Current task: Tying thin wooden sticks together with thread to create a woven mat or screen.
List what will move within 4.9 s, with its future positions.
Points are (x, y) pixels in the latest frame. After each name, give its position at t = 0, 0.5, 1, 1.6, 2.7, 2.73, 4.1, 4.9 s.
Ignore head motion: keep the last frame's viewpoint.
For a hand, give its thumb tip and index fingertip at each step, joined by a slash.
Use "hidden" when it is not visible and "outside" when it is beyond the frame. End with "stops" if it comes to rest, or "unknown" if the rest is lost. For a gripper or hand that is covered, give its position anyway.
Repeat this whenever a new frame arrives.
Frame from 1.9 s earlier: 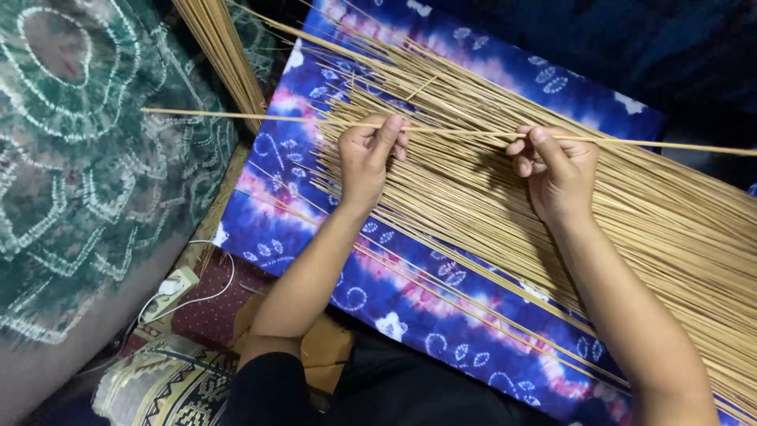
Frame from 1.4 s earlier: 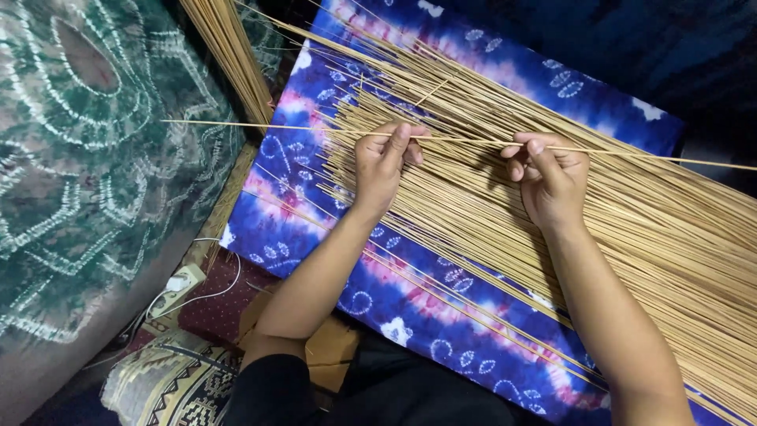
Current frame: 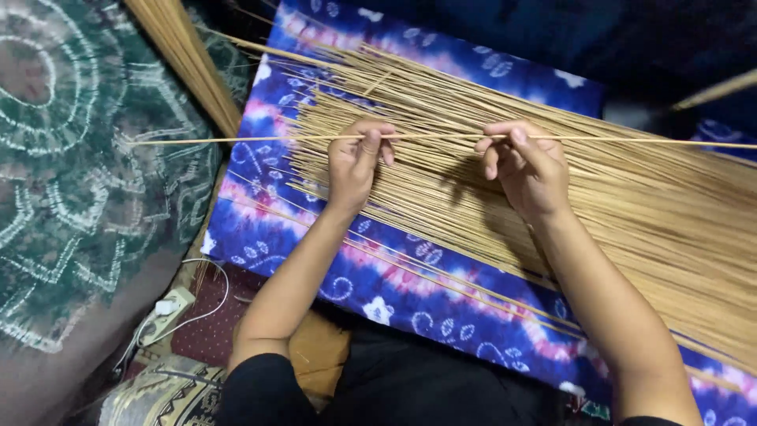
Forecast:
long thin tan stick: (464, 136) (485, 166) (472, 191) (460, 193) (459, 196) (459, 196) (462, 202) (466, 190)
left hand: (376, 128)/(395, 130) (416, 155)/(429, 160) (410, 186)/(422, 188) (399, 182)/(412, 187) (410, 193)/(422, 197) (410, 192)/(421, 197) (419, 198)/(433, 203) (399, 187)/(413, 188)
right hand: (519, 130)/(490, 127) (537, 159)/(517, 157) (514, 179)/(492, 181) (504, 185)/(483, 186) (496, 186)/(477, 191) (495, 186)/(477, 191) (508, 182)/(490, 193) (542, 174)/(523, 179)

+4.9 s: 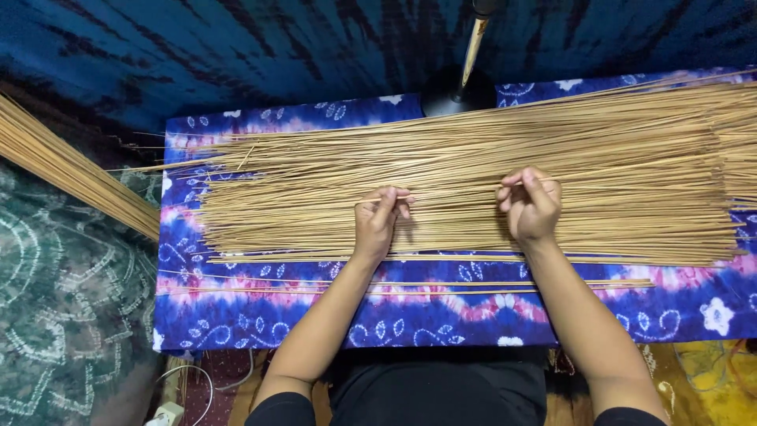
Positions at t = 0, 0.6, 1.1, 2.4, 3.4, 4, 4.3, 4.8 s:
long thin tan stick: (455, 191) (451, 194) (449, 192) (449, 203) stops
left hand: (391, 189)/(405, 190) (384, 188)/(404, 192) (372, 186)/(391, 190) (406, 199)/(415, 199) (410, 203)/(422, 201) (414, 206)/(416, 208) stops
right hand: (527, 172)/(509, 178) (497, 185)/(477, 186) (492, 187)/(471, 183) (465, 201)/(453, 199) (480, 192)/(467, 196) stops

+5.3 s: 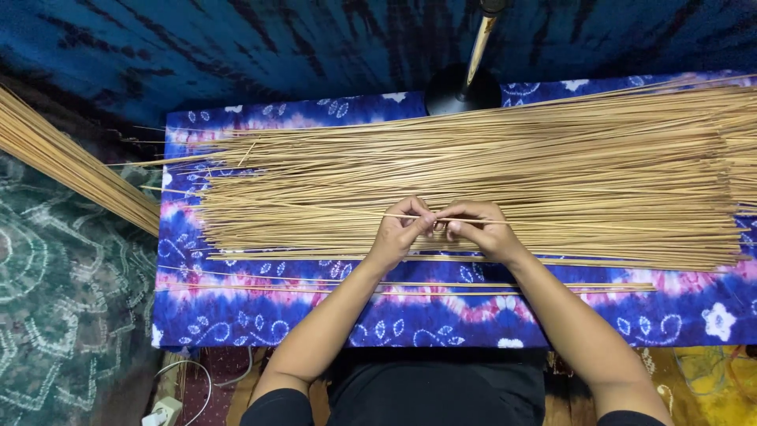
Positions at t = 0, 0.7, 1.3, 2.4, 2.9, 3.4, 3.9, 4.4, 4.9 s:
long thin tan stick: (450, 219) (455, 223) (455, 223) (457, 203) (454, 203) (455, 206) (452, 195) stops
left hand: (434, 215)/(431, 219) (436, 214)/(430, 229) (437, 214)/(433, 227) (412, 195)/(420, 202) (407, 196)/(432, 200) (404, 197)/(427, 206) (382, 186)/(406, 198) (395, 190)/(410, 198) (395, 193)/(406, 192)
right hand: (451, 224)/(439, 218) (458, 227)/(467, 226) (458, 228)/(468, 226) (485, 201)/(491, 199) (475, 198)/(481, 196) (480, 201)/(482, 201) (503, 180)/(489, 182) (479, 189)/(466, 184) (507, 182)/(494, 175)

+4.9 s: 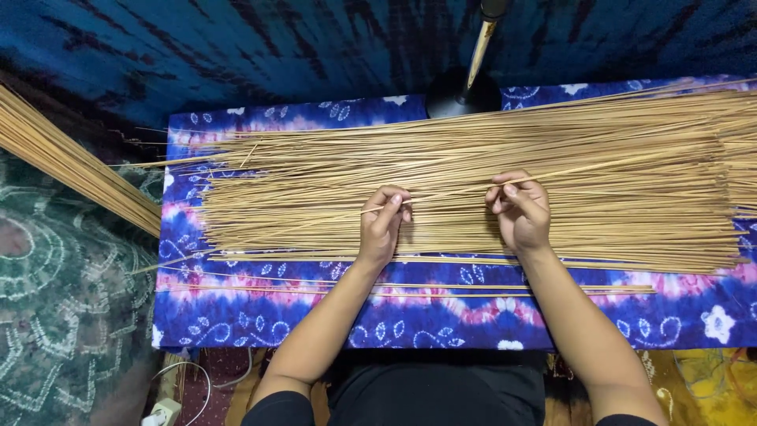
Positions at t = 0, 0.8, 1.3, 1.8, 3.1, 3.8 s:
left hand: (398, 194)/(408, 194) (384, 187)/(400, 192) (388, 189)/(404, 193) (386, 188)/(404, 193) (388, 188)/(402, 191) (394, 190)/(407, 194)
right hand: (508, 185)/(496, 178) (534, 175)/(522, 177) (528, 182)/(510, 179) (505, 186)/(487, 183) (520, 182)/(501, 182) (524, 180)/(507, 179)

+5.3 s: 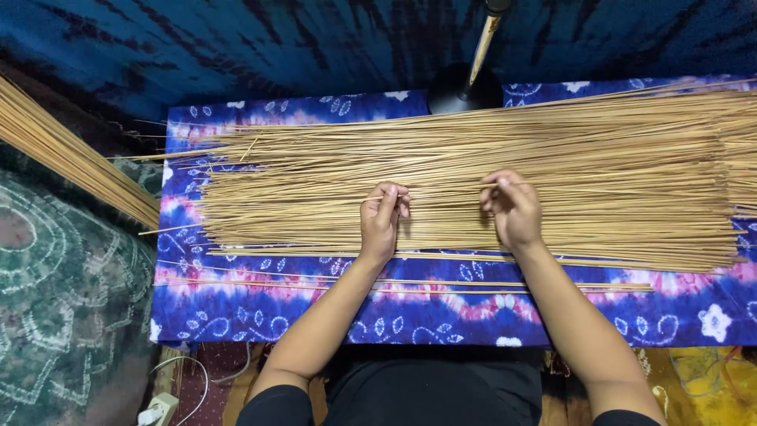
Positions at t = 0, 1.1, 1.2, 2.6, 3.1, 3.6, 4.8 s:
left hand: (393, 186)/(406, 191) (382, 185)/(399, 190) (382, 185)/(399, 191) (407, 195)/(418, 202) (394, 189)/(408, 196) (398, 190)/(410, 197) (382, 184)/(403, 192)
right hand: (503, 180)/(487, 179) (531, 175)/(513, 177) (541, 172)/(524, 174) (499, 190)/(476, 195) (498, 185)/(472, 186) (488, 189)/(461, 191) (533, 177)/(503, 183)

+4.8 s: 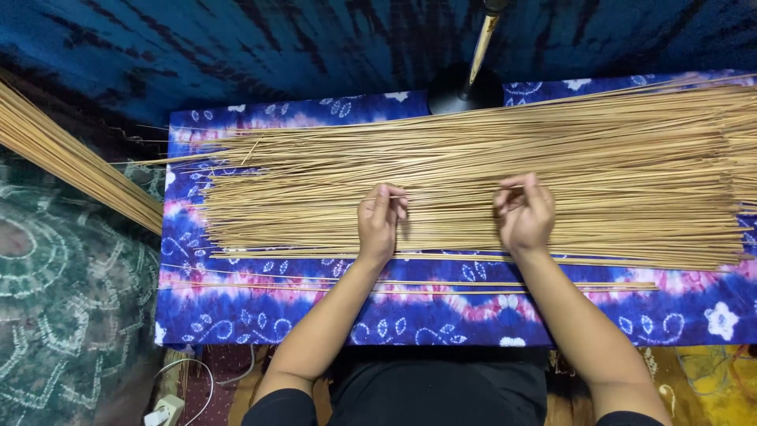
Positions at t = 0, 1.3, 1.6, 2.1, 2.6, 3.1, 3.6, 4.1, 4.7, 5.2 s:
left hand: (382, 184)/(403, 192) (407, 196)/(410, 211) (398, 195)/(405, 215) (389, 193)/(401, 214) (379, 190)/(394, 210) (380, 187)/(392, 211) (385, 188)/(396, 212) (393, 188)/(399, 201) (395, 192)/(411, 194) (392, 192)/(410, 200)
right hand: (534, 176)/(504, 181) (505, 179)/(481, 192) (528, 178)/(505, 189) (520, 181)/(498, 193) (528, 175)/(504, 187) (511, 181)/(484, 191) (493, 189)/(465, 194) (509, 184)/(481, 191) (508, 185)/(484, 191) (489, 197)/(468, 195)

